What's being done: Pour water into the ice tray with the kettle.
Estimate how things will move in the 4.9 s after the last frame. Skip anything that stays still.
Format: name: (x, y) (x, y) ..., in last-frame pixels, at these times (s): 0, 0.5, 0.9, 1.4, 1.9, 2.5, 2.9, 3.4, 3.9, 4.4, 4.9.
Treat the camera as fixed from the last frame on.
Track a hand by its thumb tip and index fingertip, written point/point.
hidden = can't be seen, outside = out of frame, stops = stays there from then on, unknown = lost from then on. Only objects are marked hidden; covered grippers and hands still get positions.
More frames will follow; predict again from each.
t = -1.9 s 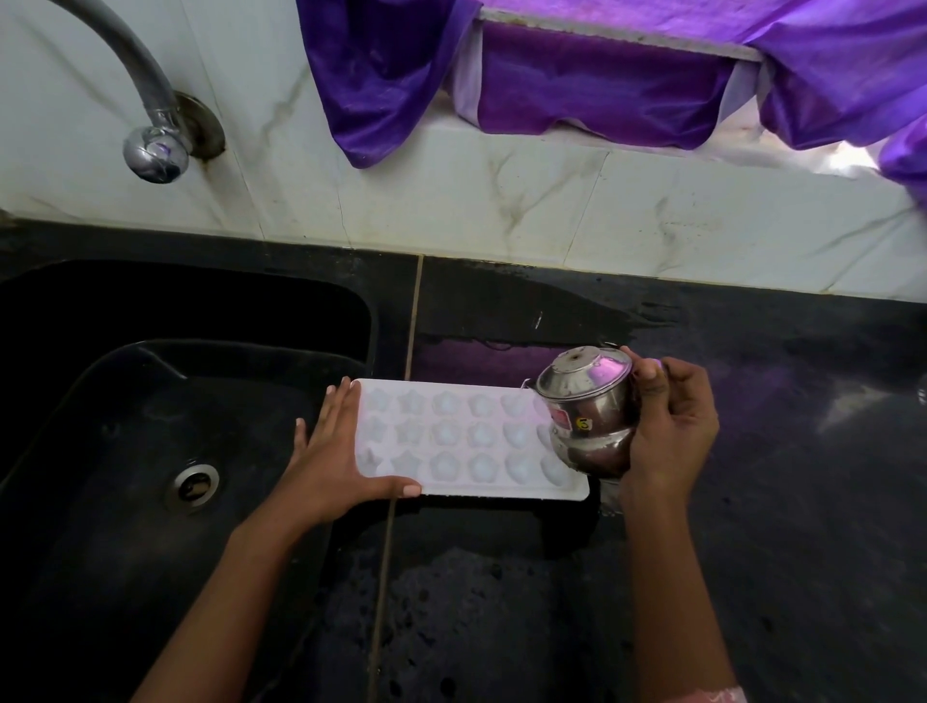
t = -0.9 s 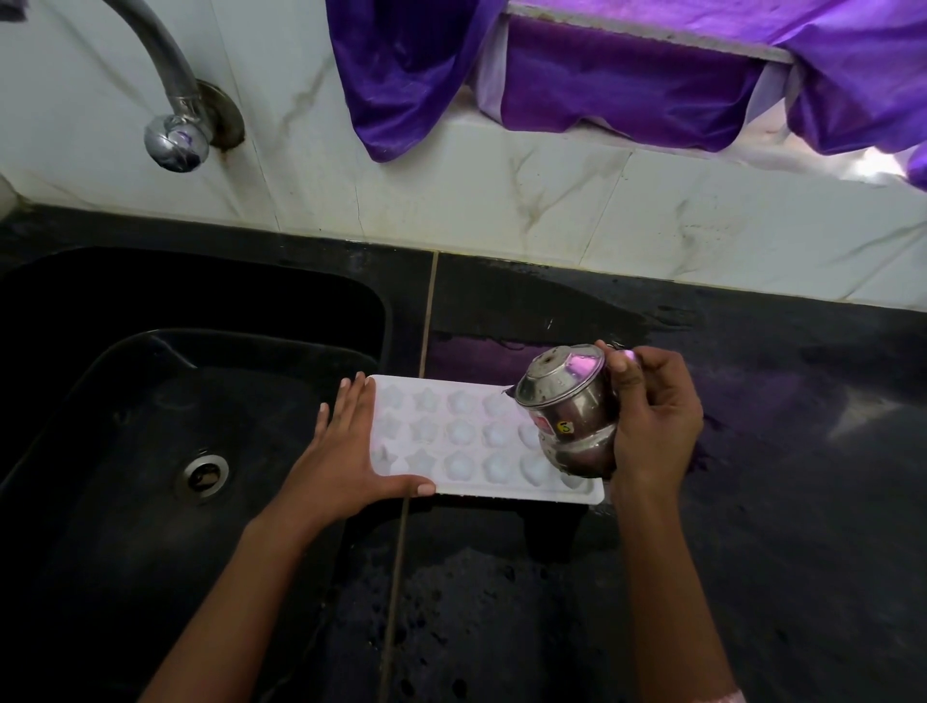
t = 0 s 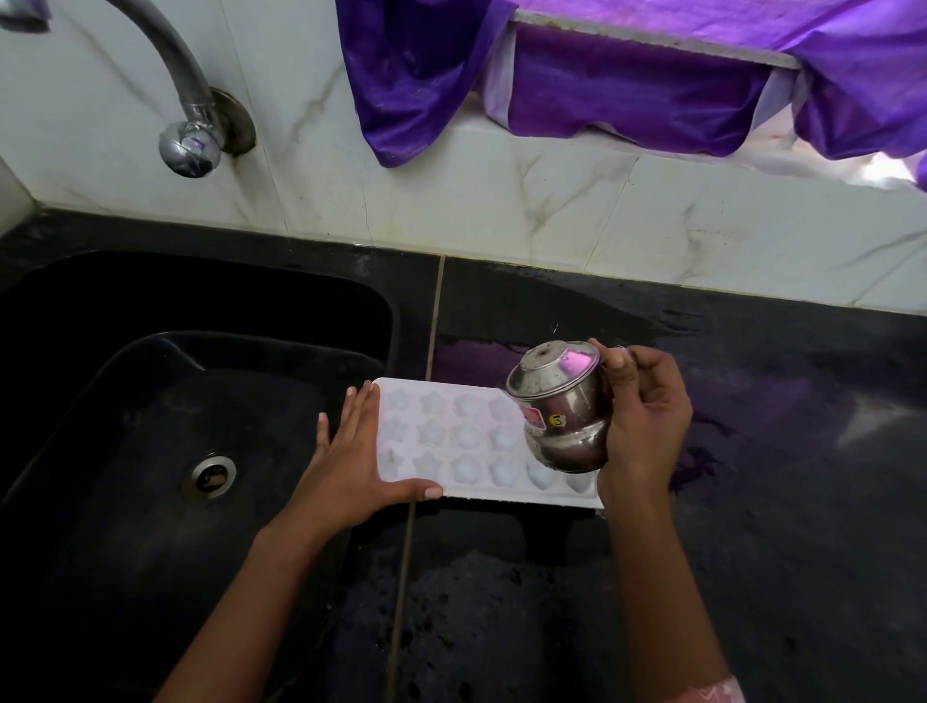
small lidded steel kettle: (561, 406) (548, 406) (547, 402) (525, 397) (508, 396) (506, 391) (499, 389) (475, 380) (470, 377) (482, 378) (600, 410)
right hand: (604, 345)/(613, 355) (583, 347)/(594, 351) (585, 342)/(595, 348) (570, 338)/(575, 343) (539, 336)/(548, 339) (535, 328)/(543, 331) (536, 329)/(542, 330) (499, 317)/(507, 319) (494, 312)/(500, 312) (519, 317)/(528, 318) (651, 353)/(659, 359)

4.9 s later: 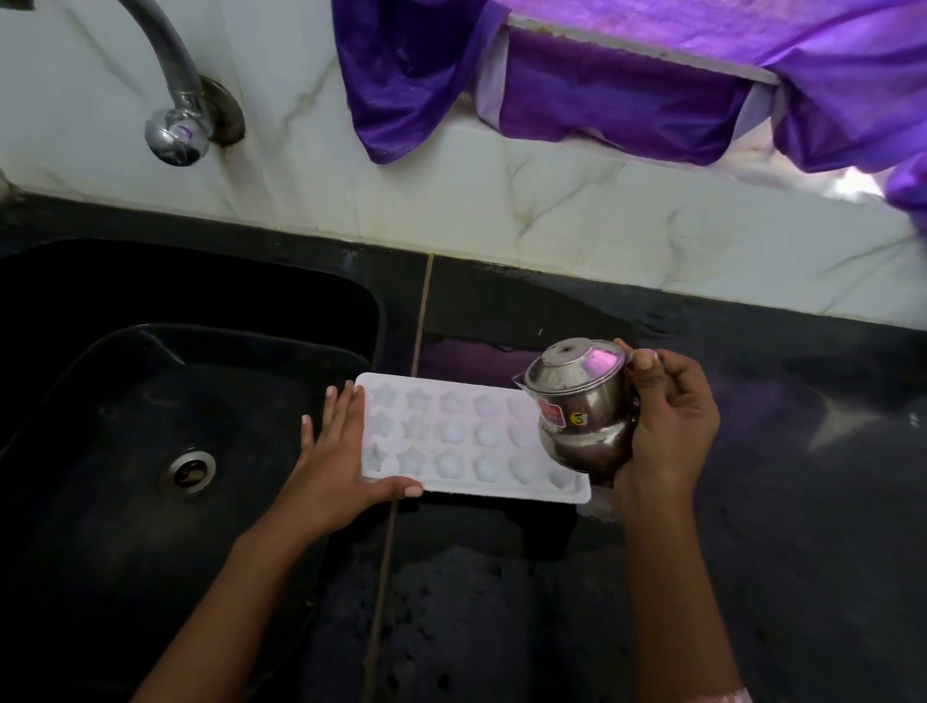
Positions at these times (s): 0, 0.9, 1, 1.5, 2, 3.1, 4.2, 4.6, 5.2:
small lidded steel kettle: (582, 406) (644, 451) (644, 451) (643, 448) (619, 442) (601, 437) (571, 429) (548, 424) (533, 419)
right hand: (633, 351)/(640, 357) (686, 393)/(699, 404) (685, 393)/(700, 403) (697, 392)/(705, 401) (660, 383)/(674, 390) (645, 377)/(655, 384) (605, 366)/(615, 374) (582, 360)/(594, 366) (557, 356)/(569, 358)

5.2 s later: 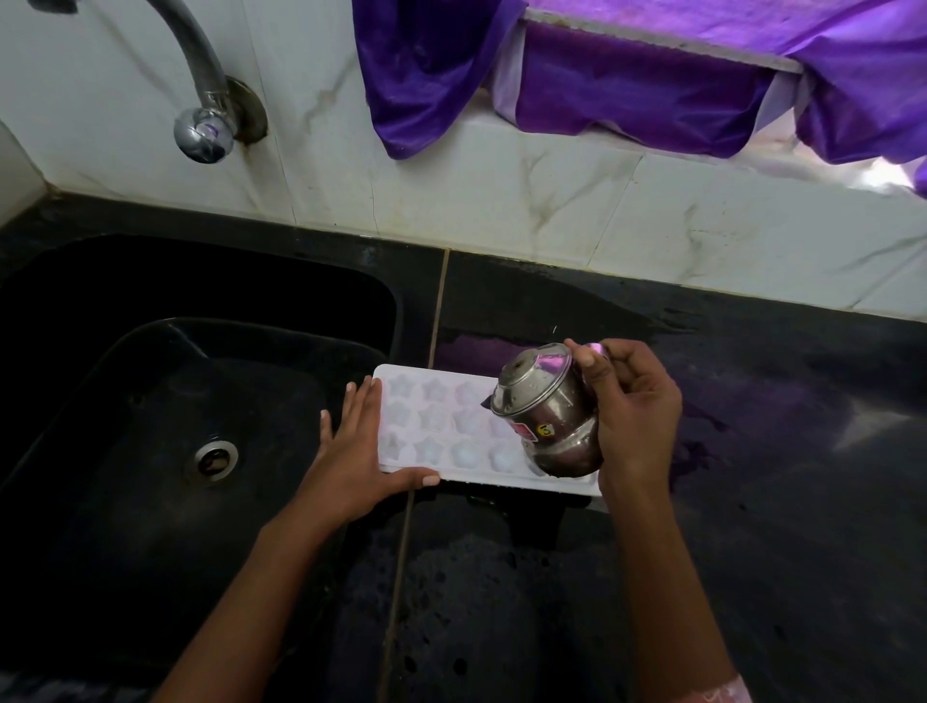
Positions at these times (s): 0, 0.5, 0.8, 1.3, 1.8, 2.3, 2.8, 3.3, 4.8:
small lidded steel kettle: (549, 409) (551, 410) (537, 403) (506, 403) (502, 402) (485, 397) (468, 392) (470, 393) (666, 481)
right hand: (574, 346)/(585, 348) (590, 348)/(597, 353) (571, 340)/(581, 343) (525, 341)/(537, 340) (524, 338)/(533, 340) (507, 335)/(516, 335) (480, 331)/(490, 332) (487, 329)/(498, 331) (704, 423)/(717, 427)

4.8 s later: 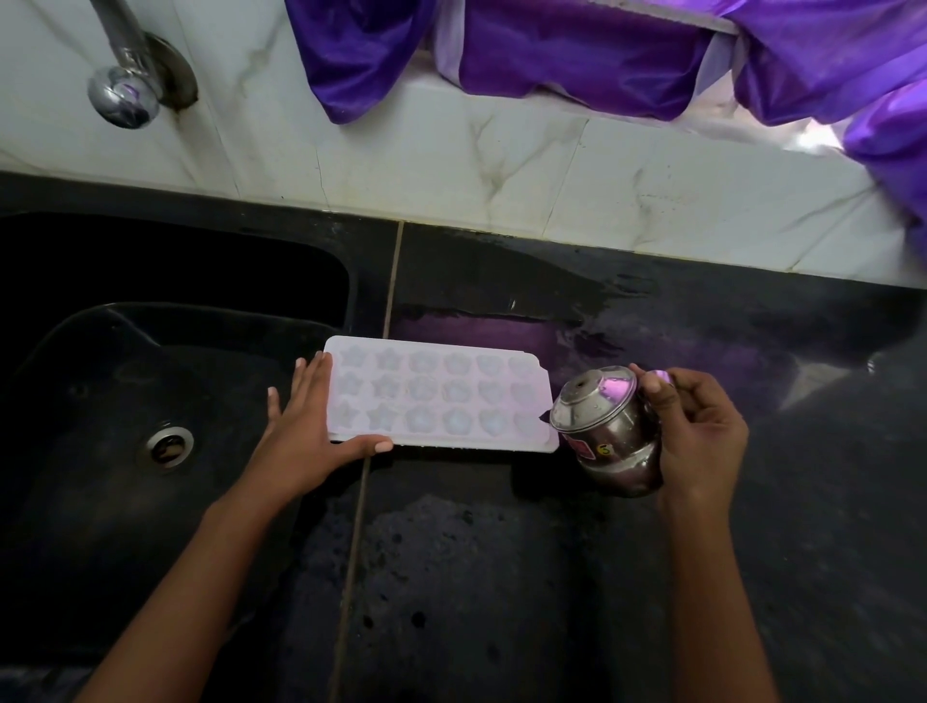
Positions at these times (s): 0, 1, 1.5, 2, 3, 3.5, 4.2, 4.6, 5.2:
small lidded steel kettle: (608, 429) (587, 416) (579, 413) (581, 415) (539, 398) (537, 396) (502, 392) (497, 388) (494, 387)
right hand: (642, 373)/(653, 374) (623, 361)/(633, 361) (609, 355)/(619, 353) (614, 356)/(623, 356) (560, 338)/(571, 337) (562, 336)/(570, 332) (523, 329)/(533, 326) (511, 324)/(523, 321) (517, 320)/(525, 321)

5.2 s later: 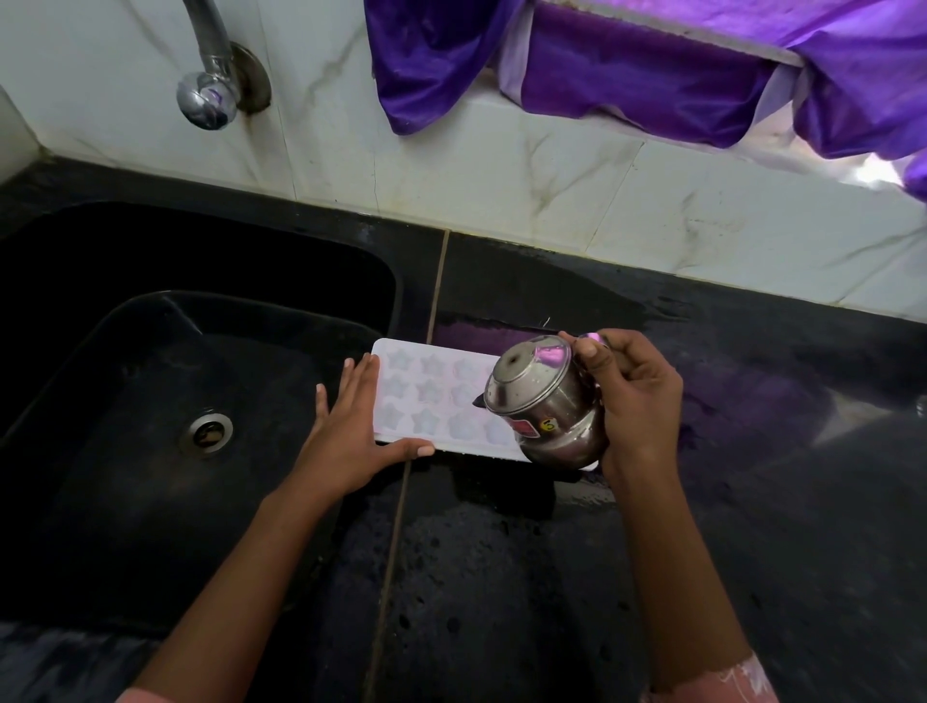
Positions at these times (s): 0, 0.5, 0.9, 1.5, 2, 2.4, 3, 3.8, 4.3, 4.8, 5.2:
small lidded steel kettle: (546, 401) (516, 392) (507, 392) (504, 394) (475, 388) (467, 384) (467, 381) (478, 368) (487, 300) stops
left hand: (433, 440)/(375, 346) (435, 440)/(374, 348) (434, 439)/(375, 346) (434, 439)/(375, 346) (440, 442)/(375, 348) (436, 445)/(373, 347) (444, 449)/(373, 347) (469, 391)/(437, 321) (465, 316)/(463, 263) (472, 305)/(469, 258) (471, 307)/(466, 262)
right hand: (574, 338)/(582, 339) (537, 331)/(545, 328) (513, 330)/(526, 325) (518, 330)/(528, 328) (484, 325)/(497, 323) (468, 323)/(477, 317) (472, 320)/(482, 317) (542, 318)/(529, 321) (545, 277)/(539, 267) stops

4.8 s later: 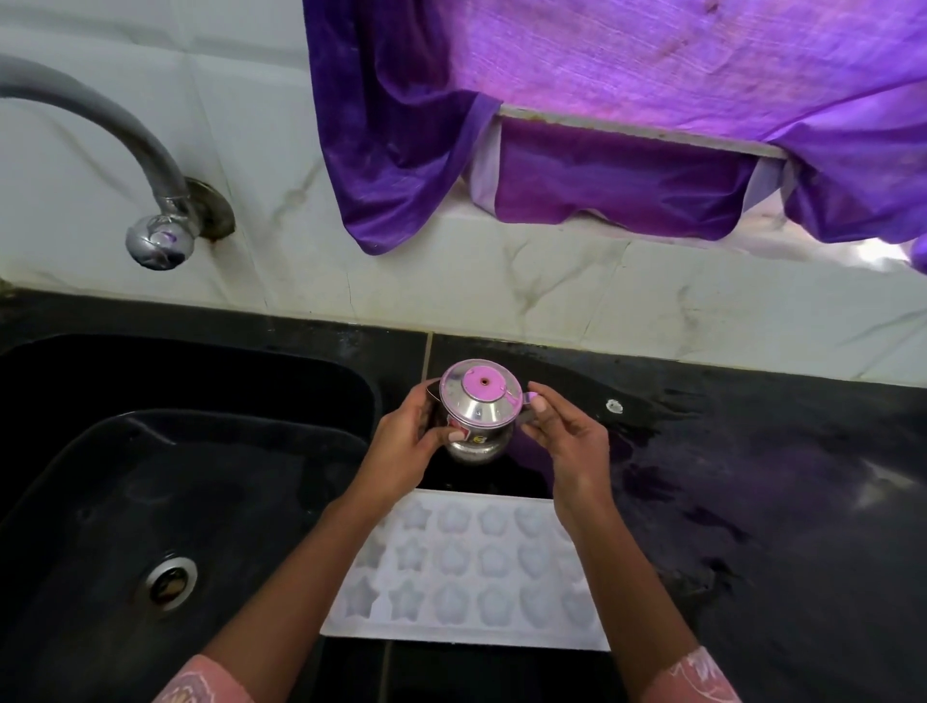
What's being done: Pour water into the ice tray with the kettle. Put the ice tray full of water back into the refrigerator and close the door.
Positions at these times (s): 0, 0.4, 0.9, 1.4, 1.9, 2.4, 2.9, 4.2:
white plastic ice tray: (474, 565) (474, 565) (474, 565) (471, 564) (469, 559) (453, 574) outside hidden
left hand: (457, 434)/(450, 382) (456, 435)/(448, 382) (455, 478)/(398, 403) (406, 624)/(332, 476) (404, 672)/(353, 503) (380, 668)/(320, 527) outside unknown
right hand: (533, 398)/(531, 384) (530, 401)/(530, 386) (524, 467)/(563, 415) (509, 678)/(574, 502) (506, 673)/(580, 519) outside/(557, 544) outside/(491, 637) unknown

